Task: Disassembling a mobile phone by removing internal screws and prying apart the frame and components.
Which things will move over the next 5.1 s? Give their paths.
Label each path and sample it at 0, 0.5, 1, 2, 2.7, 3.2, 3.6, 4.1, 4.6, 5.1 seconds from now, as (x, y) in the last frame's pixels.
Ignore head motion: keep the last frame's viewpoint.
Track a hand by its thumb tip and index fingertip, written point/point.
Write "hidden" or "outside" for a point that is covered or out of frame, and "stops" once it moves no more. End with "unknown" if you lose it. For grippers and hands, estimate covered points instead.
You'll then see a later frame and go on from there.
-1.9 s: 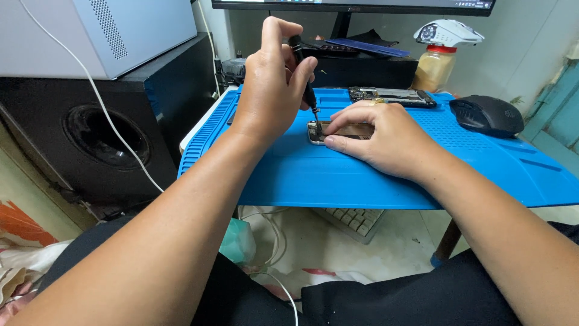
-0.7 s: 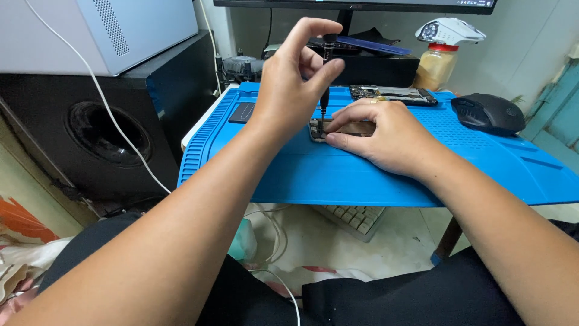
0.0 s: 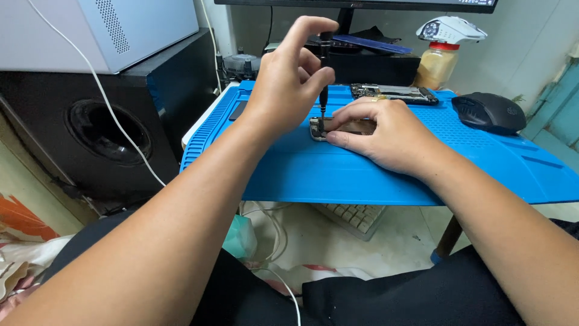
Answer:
black precision screwdriver: (324, 78) (265, 71) (271, 77) (301, 72) (307, 78) (320, 77) (320, 78) (313, 79) (324, 76) (324, 78)
left hand: (328, 72)/(334, 26) (264, 60)/(251, 29) (272, 65)/(259, 37) (302, 60)/(286, 28) (313, 69)/(302, 32) (327, 66)/(325, 24) (333, 70)/(326, 28) (322, 68)/(313, 27) (320, 70)/(334, 23) (330, 70)/(333, 25)
right hand: (327, 138)/(325, 130) (330, 136)/(322, 128) (330, 133)/(330, 122) (340, 117)/(341, 122) (340, 123)/(339, 128) stops

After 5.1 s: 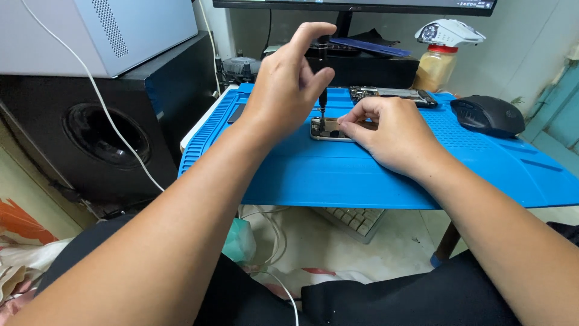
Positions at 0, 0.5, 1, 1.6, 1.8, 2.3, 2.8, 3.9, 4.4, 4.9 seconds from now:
black precision screwdriver: (323, 81) (321, 81) (322, 79) (303, 70) (299, 74) (304, 79) (306, 79) (318, 79) (315, 80) (320, 79)
left hand: (329, 73)/(332, 28) (325, 72)/(329, 28) (327, 80)/(330, 27) (309, 65)/(302, 24) (306, 69)/(300, 28) (311, 76)/(309, 33) (314, 78)/(313, 36) (334, 59)/(336, 31) (326, 56)/(333, 32) (328, 60)/(341, 27)

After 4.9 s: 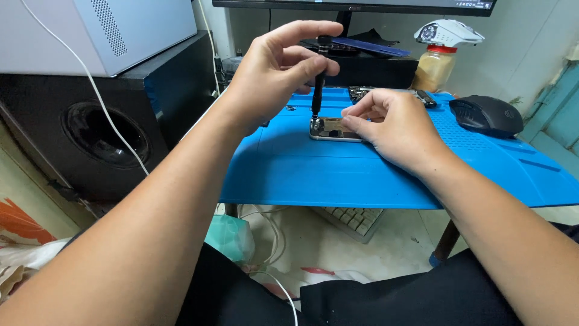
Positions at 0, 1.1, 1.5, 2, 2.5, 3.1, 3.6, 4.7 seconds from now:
black precision screwdriver: (319, 79) (317, 75) (314, 76) (313, 78) (314, 77) (315, 74) (306, 79) (318, 74)
left hand: (327, 60)/(340, 27) (314, 55)/(300, 34) (310, 55)/(296, 37) (308, 57)/(295, 38) (310, 58)/(297, 37) (316, 56)/(305, 34) (311, 60)/(299, 33) (317, 51)/(302, 29)
right hand: (342, 120)/(348, 119) (341, 117)/(346, 116) (341, 119)/(345, 117) (342, 118)/(346, 118) (342, 120)/(346, 118) (341, 119)/(345, 110) (326, 137)/(327, 135) (334, 123)/(336, 122)

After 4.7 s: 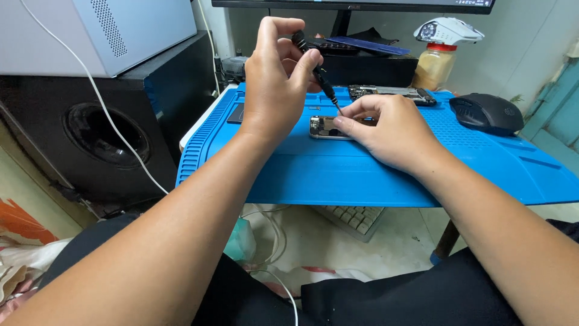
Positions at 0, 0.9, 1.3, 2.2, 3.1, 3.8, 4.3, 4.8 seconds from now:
black precision screwdriver: (318, 72) (319, 72) (319, 73) (304, 76) (314, 78) (322, 79) stops
left hand: (317, 50)/(302, 28) (317, 50)/(303, 26) (319, 52)/(305, 29) (307, 53)/(296, 28) (320, 59)/(316, 35) (330, 63)/(330, 25) (323, 61)/(334, 26) (332, 65)/(336, 26)
right hand: (334, 121)/(336, 121) (337, 122)/(342, 123) (337, 123)/(343, 124) (327, 136)/(327, 133) (328, 136)/(327, 132) (327, 135)/(324, 130) stops

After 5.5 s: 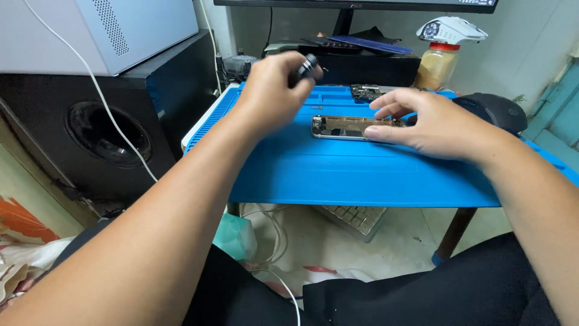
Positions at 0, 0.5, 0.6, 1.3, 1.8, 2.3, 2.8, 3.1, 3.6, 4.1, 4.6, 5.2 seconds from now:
black precision screwdriver: (303, 70) (312, 81) (311, 77) (315, 95) (320, 97) (321, 96) (325, 94) (322, 96) (307, 67) (310, 36) (336, 51) (335, 57)
opened gold phone frame: (357, 129) (359, 119) (360, 119) (385, 109) (388, 105) (388, 102) (382, 104) (381, 104) (370, 112) (356, 118) stops
small metal SIM tray: (317, 107) hidden hidden hidden hidden hidden hidden hidden hidden (351, 64) (363, 79) (359, 84)
left hand: (310, 77)/(318, 69) (327, 95)/(326, 105) (328, 93)/(321, 105) (312, 102)/(303, 104) (318, 114)/(308, 112) (319, 116)/(309, 111) (325, 118)/(314, 111) (323, 118)/(309, 110) (303, 88)/(316, 77) (350, 64)/(349, 57) (360, 73)/(364, 67) (354, 80)/(356, 76)
right hand: (369, 133)/(370, 107) (367, 141)/(358, 94) (366, 139)/(366, 85) (389, 98)/(386, 93) (394, 97)/(386, 85) (395, 94)/(388, 79) (391, 96)/(384, 85) (390, 97)/(384, 85) (380, 103)/(377, 89) (356, 110)/(357, 93) (360, 106)/(369, 96) (361, 105)/(368, 96)

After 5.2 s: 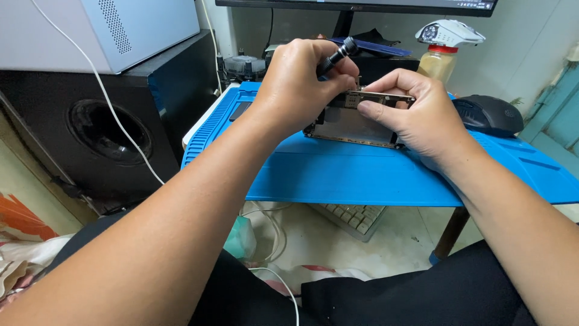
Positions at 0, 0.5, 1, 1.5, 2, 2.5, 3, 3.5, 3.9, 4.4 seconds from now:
black precision screwdriver: (335, 58) (316, 65) (291, 83) (287, 63) (302, 78) (314, 88) (310, 86) (308, 87) (314, 92) (317, 101)
opened gold phone frame: (357, 119) (361, 120) (354, 132) (363, 132) (359, 131) stops
small dark metal bracket: hidden hidden hidden (299, 89) (322, 107) (328, 122) (328, 124) stops
left hand: (353, 80)/(355, 77) (327, 74)/(323, 71) (292, 106)/(280, 100) (296, 84)/(284, 88) (321, 101)/(316, 113) (325, 118)/(315, 119) (330, 119)/(320, 119) (323, 114)/(319, 117) (326, 121)/(326, 120) (323, 123)/(321, 123)
right hand: (359, 106)/(367, 97) (361, 107)/(360, 92) (350, 139)/(351, 114) (367, 142)/(356, 113) (336, 140)/(331, 110) (337, 144)/(334, 123) (335, 144)/(328, 124) (335, 144)/(326, 129) (335, 144)/(326, 130) (328, 144)/(328, 132)

